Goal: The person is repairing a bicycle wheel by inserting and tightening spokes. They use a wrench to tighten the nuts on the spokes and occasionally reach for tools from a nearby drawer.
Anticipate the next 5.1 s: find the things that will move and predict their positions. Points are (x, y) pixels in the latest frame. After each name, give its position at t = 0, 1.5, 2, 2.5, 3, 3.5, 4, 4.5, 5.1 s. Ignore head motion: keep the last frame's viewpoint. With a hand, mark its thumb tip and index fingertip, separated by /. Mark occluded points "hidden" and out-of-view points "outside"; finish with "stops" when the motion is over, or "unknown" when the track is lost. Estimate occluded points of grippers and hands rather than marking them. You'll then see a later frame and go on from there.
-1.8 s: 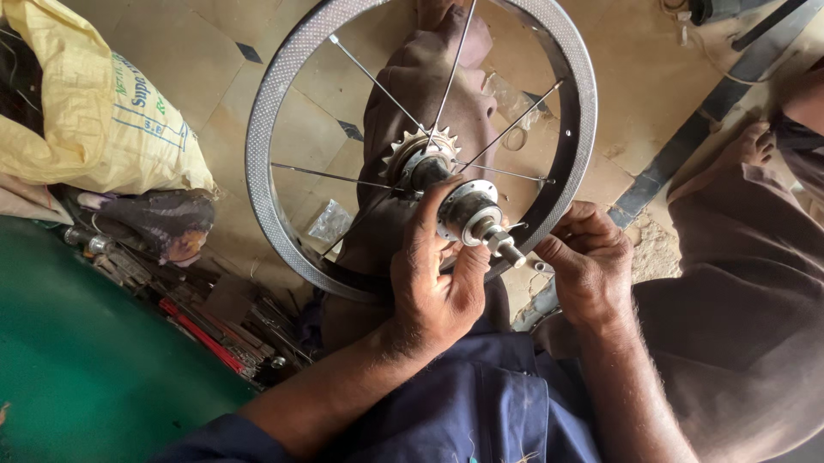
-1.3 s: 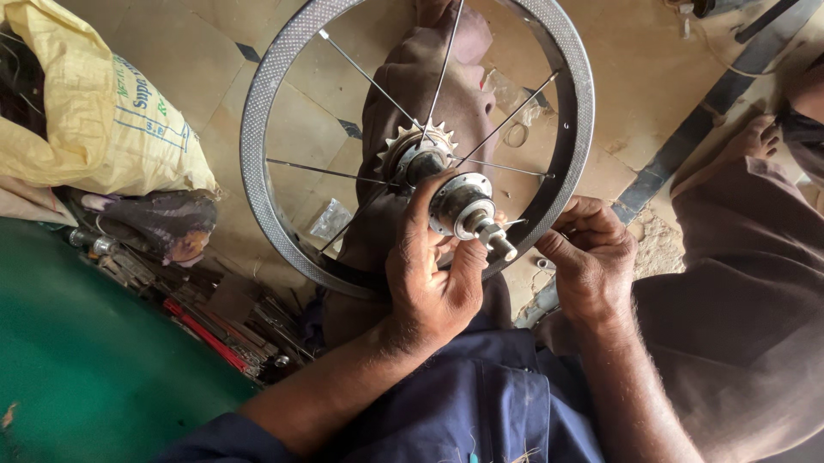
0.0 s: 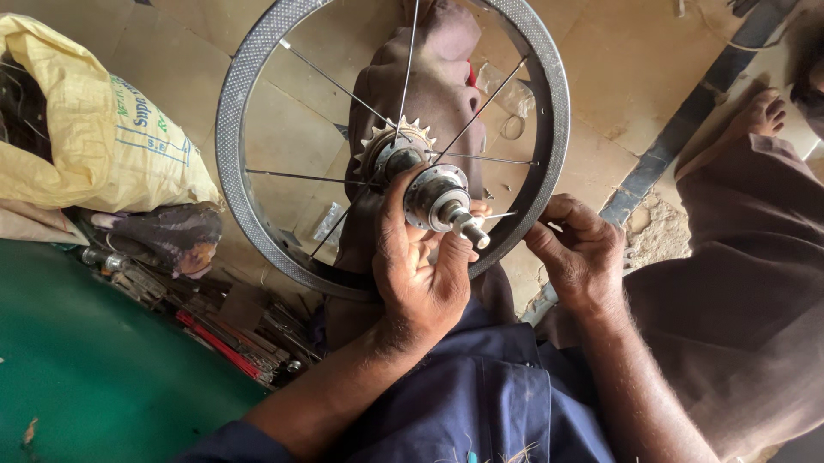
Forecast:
small bicycle wheel: (394, 149) (397, 158) (398, 149) (405, 135) (411, 128) (419, 141) (426, 146) (429, 146) (436, 149)
left hand: (468, 224)/(423, 165) (470, 234)/(418, 172) (466, 228)/(399, 169) (473, 216)/(410, 157) (472, 214)/(393, 146) (461, 222)/(391, 136) (432, 223)/(381, 143) (426, 231)/(376, 141) (422, 239)/(390, 148)
right hand: (524, 226)/(527, 214) (534, 231)/(531, 222) (533, 239)/(532, 222) (541, 232)/(543, 214) (544, 227)/(548, 214) (539, 239)/(542, 225) (535, 248)/(547, 232) (533, 251)/(550, 234) (544, 248)/(559, 230)

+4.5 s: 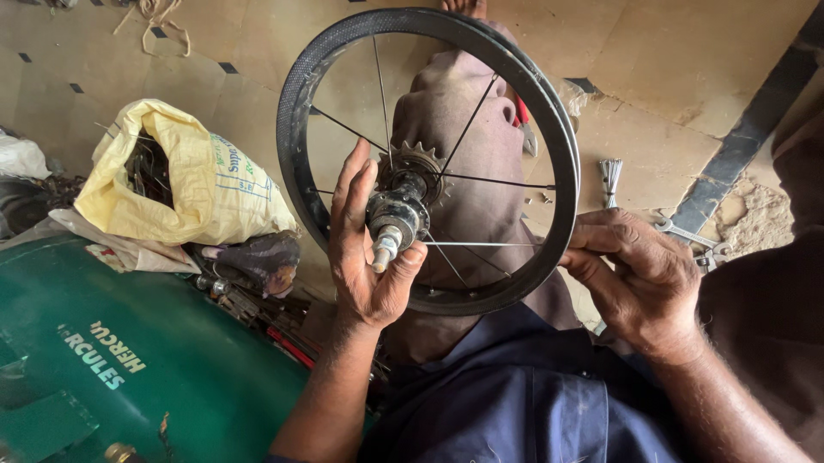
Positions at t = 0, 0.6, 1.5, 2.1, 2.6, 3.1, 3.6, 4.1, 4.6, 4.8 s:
small bicycle wheel: (422, 165) (428, 167) (449, 182) (441, 194) (434, 189) (430, 188) stops
left hand: (420, 250)/(368, 167) (413, 258)/(381, 172) (457, 255)/(392, 193) (459, 263)/(400, 198) (448, 263)/(386, 195) (443, 262)/(370, 190) stops
right hand: (552, 261)/(567, 241) (564, 256)/(578, 236) (602, 262)/(614, 248) (589, 276)/(599, 264) (570, 272)/(584, 259) (564, 275)/(581, 254) (563, 273)/(576, 253) stops

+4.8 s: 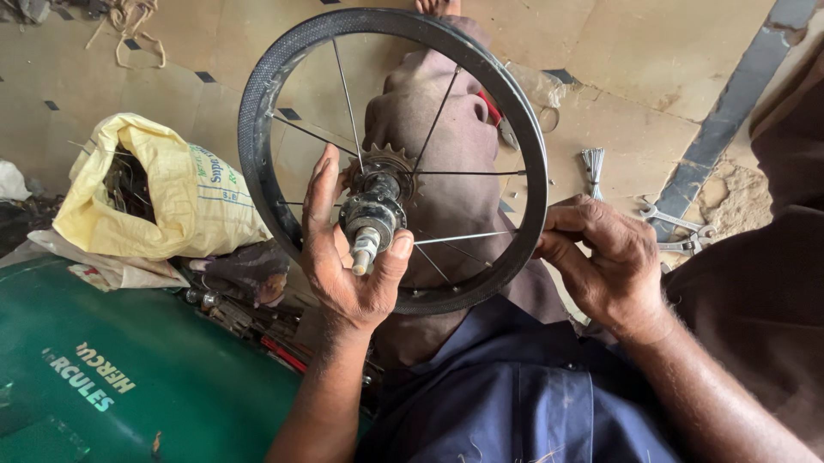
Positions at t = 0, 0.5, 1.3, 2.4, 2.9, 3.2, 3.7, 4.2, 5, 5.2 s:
small bicycle wheel: (389, 165) (389, 165) (388, 168) (400, 168) (369, 181) (398, 158) (400, 139) (411, 137) (404, 167) (368, 177)
left hand: (408, 237)/(325, 165) (407, 238)/(325, 166) (406, 239)/(329, 167) (289, 227)/(216, 209) (226, 143)/(219, 105) unknown
right hand: (528, 241)/(540, 225) (525, 244)/(538, 228) (526, 242)/(538, 227) (545, 200)/(543, 156) (575, 290)/(519, 202) (497, 286)/(484, 262) (568, 193)/(525, 207) (573, 186)/(534, 198) (644, 74)/(629, 86) (636, 112)/(634, 124)

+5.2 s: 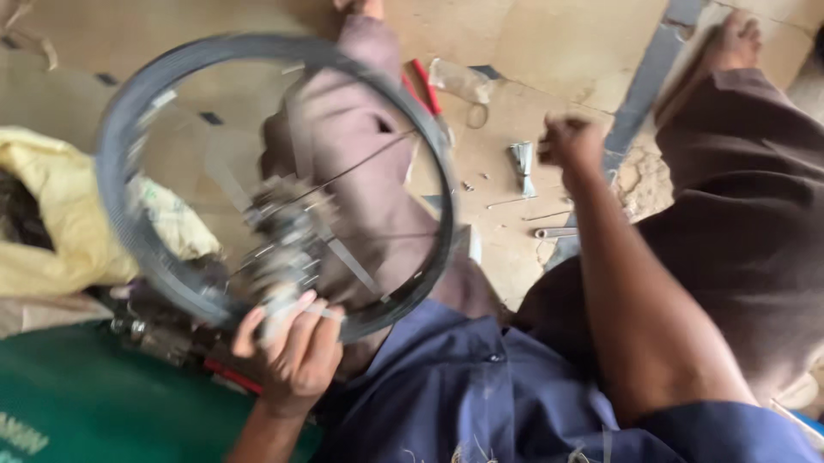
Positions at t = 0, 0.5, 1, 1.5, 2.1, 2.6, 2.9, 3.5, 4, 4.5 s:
small bicycle wheel: (279, 199) (226, 268) (271, 252) (312, 177) (278, 204) (273, 204) (278, 202) stops
loose metal spoke: (511, 201) (502, 204) (510, 157) (533, 24) (227, 343) (86, 309) (90, 292) (62, 318) (98, 342) (249, 281)
left hand: (329, 320)/(335, 315) (334, 357)/(323, 346) (342, 364)/(337, 338) (341, 308)/(340, 311) (321, 338)/(315, 334) (314, 343)/(303, 340) (316, 345)/(305, 339) (315, 345)/(305, 340) (317, 348)/(304, 338) (312, 352)/(299, 347)
right hand: (545, 112)/(546, 123) (507, 205)/(507, 207) (503, 187)/(504, 181) (561, 21)/outside (373, 179)/(398, 100) (269, 161)/(281, 100) (275, 150)/(288, 80) (281, 174)/(294, 126) (291, 217)/(290, 191) (310, 246)/(341, 241)

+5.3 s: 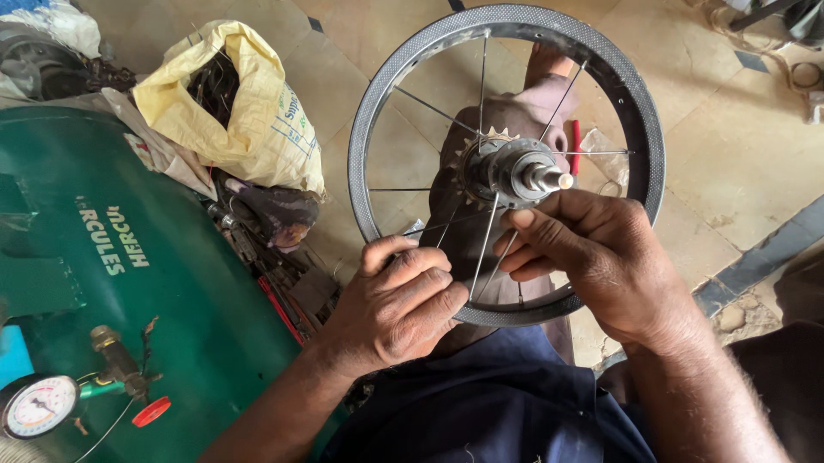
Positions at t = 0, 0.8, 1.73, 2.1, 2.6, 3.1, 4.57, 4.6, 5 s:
small bicycle wheel: (503, 165) (499, 174) (492, 171) (491, 169) (488, 171) (488, 173) (473, 175) (473, 173) (485, 183)
loose metal spoke: (505, 252) (488, 268) (513, 257) (505, 257) (500, 253) (488, 265) hidden hidden (497, 294)
left hand: (456, 301)/(457, 294) (450, 305)/(450, 296) (456, 308)/(462, 295) (456, 305)/(461, 295) (457, 302)/(461, 297) (455, 298)/(442, 296) (435, 294)/(435, 300) (433, 294)/(436, 296) (445, 299)/(440, 297)
right hand: (527, 218)/(511, 229) (507, 249)/(495, 255) (508, 254)/(507, 257) (500, 262)/(498, 268) (493, 257)/(499, 255) (500, 250)/(496, 255) (487, 249)/(483, 265) (486, 249)/(483, 266) (493, 330)/(468, 301)

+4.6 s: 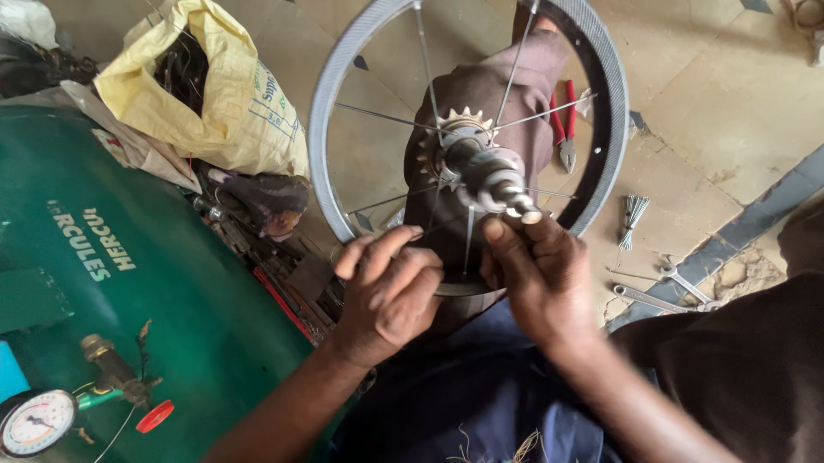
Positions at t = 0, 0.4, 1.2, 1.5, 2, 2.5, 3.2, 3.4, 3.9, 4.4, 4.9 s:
small bicycle wheel: (469, 141) (482, 152) (502, 153) (503, 149) (513, 152) (515, 153) (522, 150) (522, 152) (530, 156) (516, 156) (492, 153)
loose metal spoke: hidden (501, 268) (502, 273) (507, 270) (506, 263) (521, 254) (544, 244) (536, 255) (529, 260) (571, 225) (528, 222)
left hand: (434, 272)/(437, 275) (447, 277)/(442, 275) (442, 284)/(441, 282) (444, 288)/(439, 278) (438, 292)/(441, 278) (448, 290)/(445, 281) (441, 292)/(435, 281) (446, 293)/(437, 283) (442, 293)/(439, 287) (422, 292)/(424, 285) (533, 402)/(510, 319)
right hand: (487, 222)/(485, 239) (499, 306)/(471, 277) (491, 302)/(489, 293) (493, 313)/(475, 298) (477, 308)/(479, 312) (514, 304)/(506, 264) (553, 299)/(552, 253) (537, 308)/(514, 269) (521, 311)/(499, 254) (620, 254)/(641, 228) (575, 232)/(587, 216)

